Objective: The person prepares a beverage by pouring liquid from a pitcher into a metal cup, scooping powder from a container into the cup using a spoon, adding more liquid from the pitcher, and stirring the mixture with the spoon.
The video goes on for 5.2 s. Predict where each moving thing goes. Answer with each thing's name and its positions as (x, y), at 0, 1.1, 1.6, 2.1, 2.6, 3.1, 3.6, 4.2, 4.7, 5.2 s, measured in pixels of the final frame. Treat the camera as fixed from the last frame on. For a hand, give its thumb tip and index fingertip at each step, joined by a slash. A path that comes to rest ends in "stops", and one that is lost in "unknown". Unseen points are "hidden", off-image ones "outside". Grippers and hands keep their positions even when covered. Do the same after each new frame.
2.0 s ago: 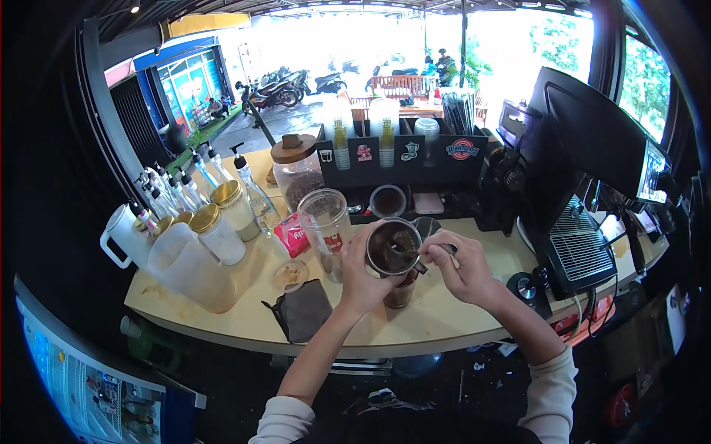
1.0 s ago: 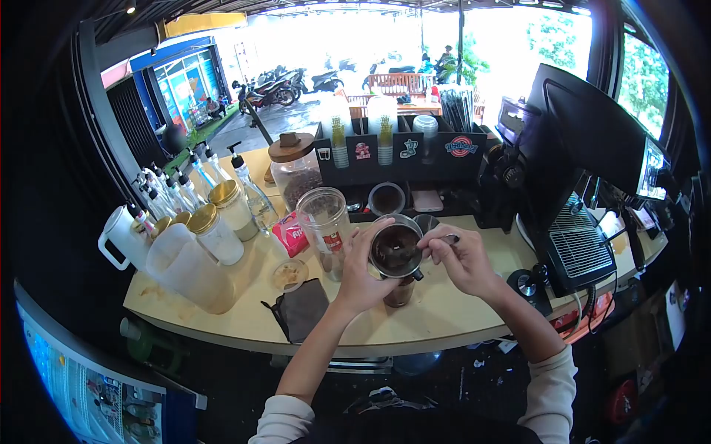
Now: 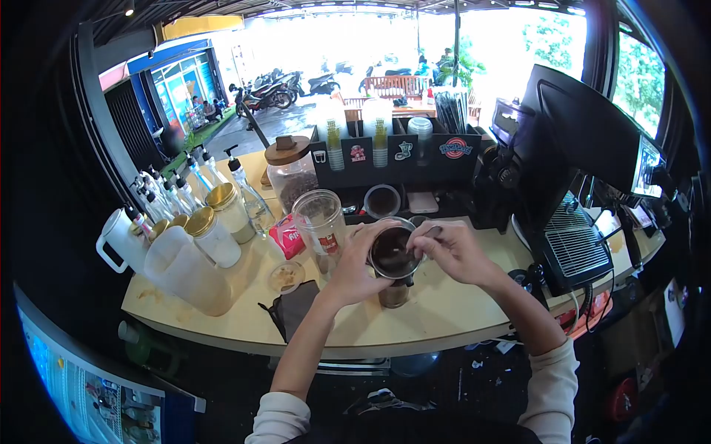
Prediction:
metal spoon: (416, 243) (412, 238) (412, 236) (420, 239) (404, 271) (402, 265) (403, 252) (406, 267) (410, 261) (407, 250)
right hand: (418, 239)/(413, 242) (411, 235)/(413, 239) (413, 231)/(411, 237) (422, 238)/(418, 231) (425, 281)/(406, 267) (427, 283)/(408, 267) (428, 275)/(409, 261) (415, 277)/(406, 267) (413, 272)/(407, 264) (414, 262)/(408, 257)

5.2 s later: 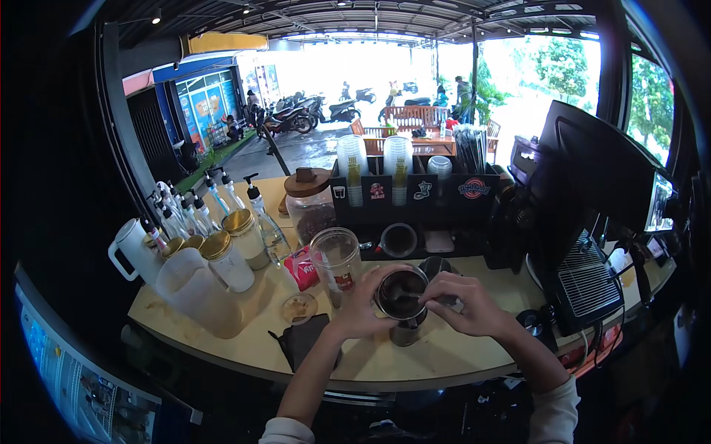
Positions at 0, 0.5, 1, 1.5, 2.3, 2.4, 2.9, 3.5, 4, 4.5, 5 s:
metal spoon: (422, 296) (427, 292) (426, 303) (431, 307) (431, 302) (431, 299) (431, 301) (426, 296) (421, 276) (423, 275) (428, 276)
left hand: (402, 319)/(405, 269) (401, 316)/(402, 265) (418, 311)/(396, 266) (424, 313)/(403, 268) (424, 316)/(408, 273) (424, 316)/(410, 272) (423, 314)/(407, 273) (417, 312)/(397, 264) (420, 313)/(409, 274) (421, 315)/(409, 278) (422, 321)/(407, 281)
right hand: (428, 308)/(423, 303) (428, 298)/(425, 294) (435, 313)/(430, 300) (440, 315)/(437, 305) (430, 308)/(430, 302) (433, 299)/(435, 292) (433, 298)/(435, 294) (432, 299)/(433, 294) (421, 286)/(421, 277) (415, 282)/(424, 276) (414, 289)/(421, 280)

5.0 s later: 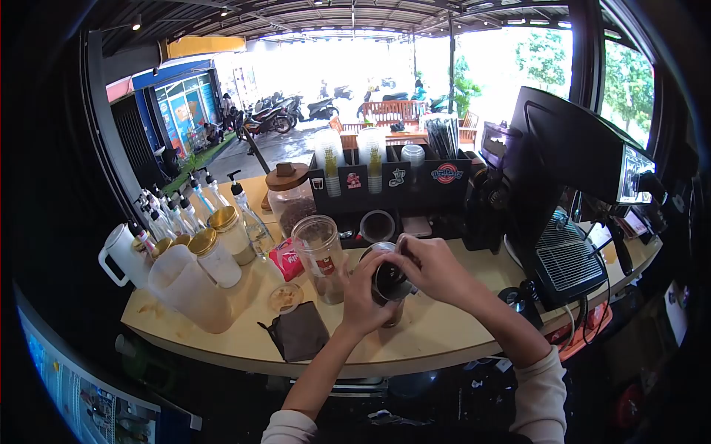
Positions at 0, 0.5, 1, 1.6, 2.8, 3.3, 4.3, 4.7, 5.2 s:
metal spoon: (401, 250) (398, 263) (395, 264) (392, 286) (402, 282) (408, 275) (405, 261) stops
left hand: (401, 298)/(383, 258) (400, 295)/(373, 253) (393, 290)/(362, 250) (397, 289)/(368, 248) (396, 288)/(368, 248) (390, 292)/(374, 247) (391, 297)/(381, 251) (395, 297)/(377, 251) (392, 294)/(370, 249)
right hand: (389, 262)/(395, 255) (398, 253)/(394, 263) (406, 257)/(399, 260) (402, 291)/(397, 283) (407, 286)/(404, 277) (415, 272)/(406, 273) (404, 260)/(407, 258) (409, 257)/(405, 262) (405, 257)/(400, 261)

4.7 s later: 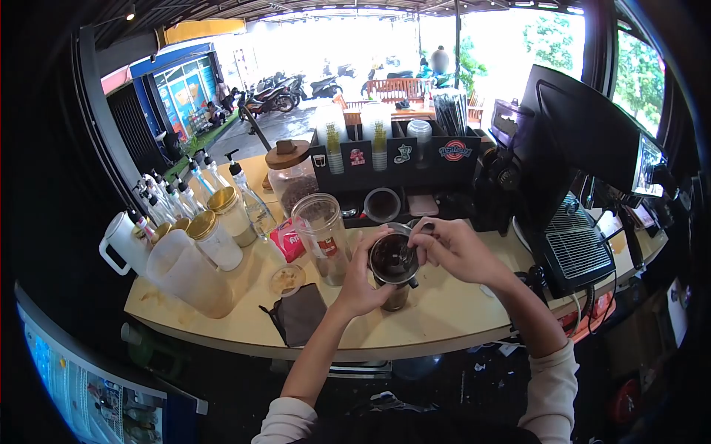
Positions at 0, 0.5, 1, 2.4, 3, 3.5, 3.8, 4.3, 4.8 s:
metal spoon: (413, 243) (409, 241) (402, 245) (413, 242) (404, 251) (373, 244) (365, 244) stops
small steel pitcher: (419, 231) (419, 231) (419, 231) (419, 231) (419, 231) (419, 231) (421, 233) (450, 235) (431, 201)
left hand: (400, 281)/(382, 231) (397, 278)/(375, 230) (406, 276)/(369, 234) (407, 277)/(379, 239) (398, 271)/(371, 226) (383, 246)/(382, 241) (367, 243)/(370, 236) (363, 242)/(364, 237) (361, 238)/(364, 232)
right hand: (416, 240)/(412, 245) (412, 239)/(407, 243) (405, 243)/(403, 239) (418, 235)/(416, 236) (404, 248)/(407, 244) (439, 231)/(439, 223) (439, 243)/(441, 249) (463, 232)/(470, 240) (456, 203)/(469, 209)

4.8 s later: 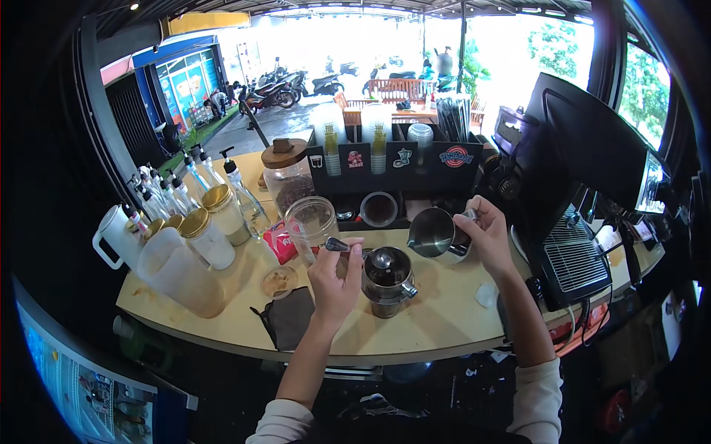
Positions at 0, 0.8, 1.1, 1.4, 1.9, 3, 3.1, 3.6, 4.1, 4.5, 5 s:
metal spoon: (355, 251) (361, 253) (361, 255) (354, 255) (350, 256) (351, 258) (352, 256) (364, 263) (372, 263) (399, 275) (404, 280)
small steel pitcher: (435, 232) (413, 231) (411, 233) (409, 240) (412, 247) (430, 254) (436, 251) (434, 276) (433, 269) stops
left hand: (356, 247)/(359, 241) (364, 253)/(367, 251) (363, 254)/(368, 252) (355, 253)/(360, 251) (348, 254)/(354, 251) (348, 255)/(352, 251) (348, 256)/(352, 251) (361, 265)/(367, 260) (363, 264)/(370, 256) (393, 283)/(397, 270) (402, 298)/(378, 244)
right hand: (456, 215)/(470, 221) (430, 211)/(450, 213) (429, 212)/(446, 213) (430, 214)/(447, 215) (431, 215)/(449, 217) (445, 218)/(460, 222) (452, 219)/(465, 225) (454, 257)/(462, 264) (455, 259)/(460, 253) (399, 286)/(392, 261) (412, 285)/(404, 274)

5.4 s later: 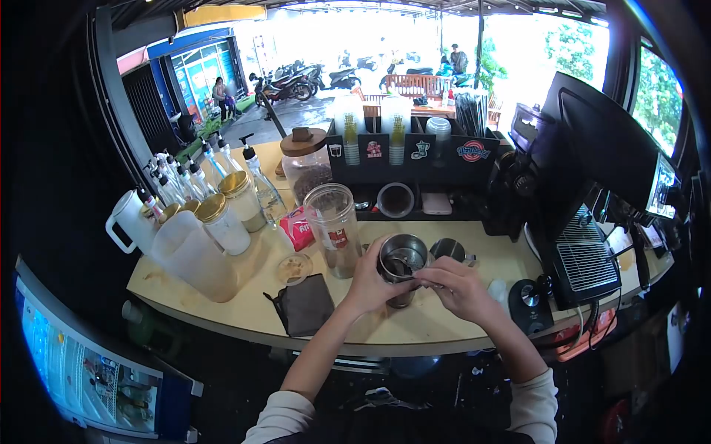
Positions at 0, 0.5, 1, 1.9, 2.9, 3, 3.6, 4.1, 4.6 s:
metal filter cup with side handle: (403, 260) (407, 252) (411, 255) (411, 260) (402, 257) (401, 255) (400, 248) stops
metal spoon: (416, 273) (423, 268) (435, 256) (430, 279) (423, 278) (434, 276) (424, 263) (424, 251) (423, 248)
left hand: (418, 282)/(398, 238) (416, 278)/(400, 224) (417, 285)/(409, 222) (416, 286)/(410, 229) (408, 284)/(402, 227) (409, 282)/(403, 225) (406, 275)/(402, 222) (412, 271)/(393, 218) (411, 267)/(392, 217)
right hand: (429, 284)/(418, 274) (438, 278)/(425, 268) (443, 274)/(435, 265) (433, 287)/(432, 275) (432, 281)/(428, 278) (433, 279)/(429, 274) (432, 267)/(426, 260) (428, 252)/(421, 247) (429, 249)/(421, 247)

